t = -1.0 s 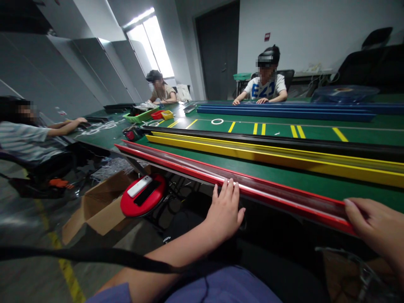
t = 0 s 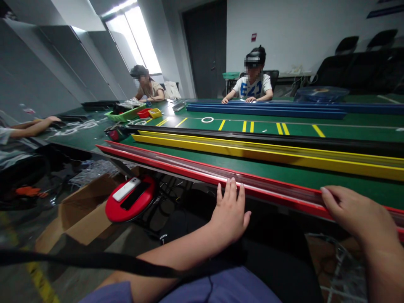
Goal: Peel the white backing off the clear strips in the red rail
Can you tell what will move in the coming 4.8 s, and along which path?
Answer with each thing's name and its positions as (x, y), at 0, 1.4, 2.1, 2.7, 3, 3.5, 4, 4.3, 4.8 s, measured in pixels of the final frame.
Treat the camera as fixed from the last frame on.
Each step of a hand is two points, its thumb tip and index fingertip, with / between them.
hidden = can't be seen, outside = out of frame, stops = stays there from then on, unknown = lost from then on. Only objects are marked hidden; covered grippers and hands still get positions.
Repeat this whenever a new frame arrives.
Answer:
white backing strip: hidden (255, 193) (264, 196) (240, 181) (238, 178) (243, 174) (246, 174) (247, 175) (238, 170)
left hand: (250, 212)/(244, 186) (266, 218)/(267, 205) (268, 214)/(274, 203) (226, 189)/(241, 179) (224, 188)/(237, 173) (197, 163)/(198, 163) (195, 167)/(193, 167) stops
right hand: (322, 191)/(322, 193) (308, 192)/(307, 189) (247, 191)/(242, 184) (250, 183)/(245, 181) (248, 182)/(245, 181) (247, 176)/(248, 179) (250, 175)/(251, 182) (251, 173)/(255, 181) (257, 170)/(261, 178)

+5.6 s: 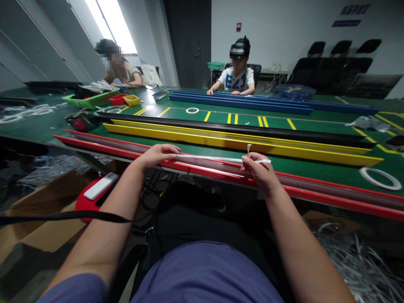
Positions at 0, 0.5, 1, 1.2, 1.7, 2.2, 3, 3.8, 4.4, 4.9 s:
white backing strip: (222, 159) (219, 157) (217, 157) (217, 157) (227, 156) (233, 156) (232, 156) (226, 154) (237, 153) (258, 165)
left hand: (177, 157)/(179, 155) (172, 155)/(173, 152) (169, 154)/(170, 153) (166, 152)/(169, 153) (178, 151)/(179, 151) (178, 141)/(184, 146) (185, 154)/(183, 156) (177, 153)/(178, 150) (166, 141)/(166, 147) (161, 135)/(167, 146)
right hand: (242, 157)/(245, 165) (240, 156)/(243, 163) (240, 156)/(243, 163) (240, 156)/(243, 163) (247, 153)/(250, 160) (252, 154)/(256, 159) (253, 155)/(258, 160) (251, 156)/(257, 157) (260, 152)/(264, 154) (266, 159)/(267, 163)

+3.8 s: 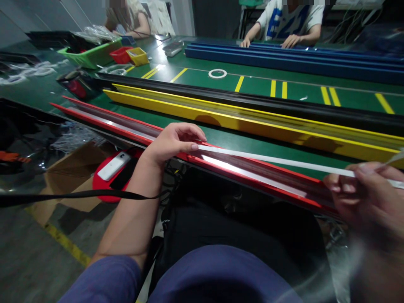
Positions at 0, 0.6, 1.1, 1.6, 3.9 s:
white backing strip: (294, 163) (311, 160) (369, 198) outside outside
left hand: (202, 149)/(202, 141) (184, 124)/(183, 130) (177, 113)/(184, 129) (178, 115)/(184, 128) (186, 125)/(184, 129)
right hand: (345, 173)/(356, 175) (370, 168)/(374, 172) outside/(396, 200) outside outside

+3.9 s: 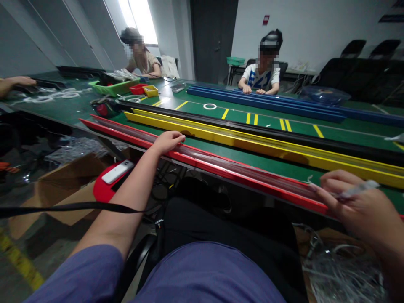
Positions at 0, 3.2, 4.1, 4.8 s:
white backing strip: (347, 193) hidden (267, 216) (259, 218)
left hand: (186, 137)/(184, 142) (225, 177)/(229, 176) (273, 213)/(265, 202) (251, 185)/(249, 187)

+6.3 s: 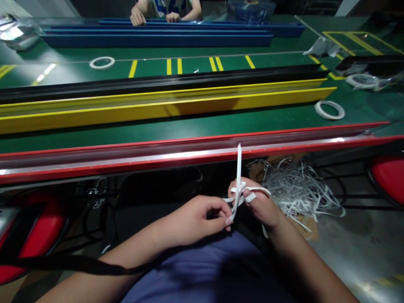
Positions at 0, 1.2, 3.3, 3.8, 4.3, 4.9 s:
white backing strip: (237, 195) (242, 188) (309, 165) (319, 147) (251, 129) (225, 150)
left hand: (235, 220)/(234, 227) (254, 179)/(257, 181) (319, 167)/(313, 174) (329, 148)/(322, 153) (319, 86)/(308, 99) (198, 71)/(203, 87)
right hand: (239, 190)/(231, 197) (230, 215)/(239, 223) unknown

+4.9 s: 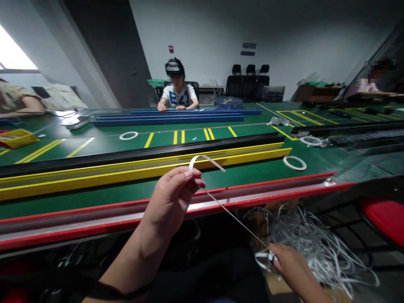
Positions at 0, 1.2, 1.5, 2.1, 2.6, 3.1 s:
white backing strip: (218, 203) outside hidden (196, 266) (211, 279) (200, 248)
left hand: (195, 172)/(197, 174) outside unknown

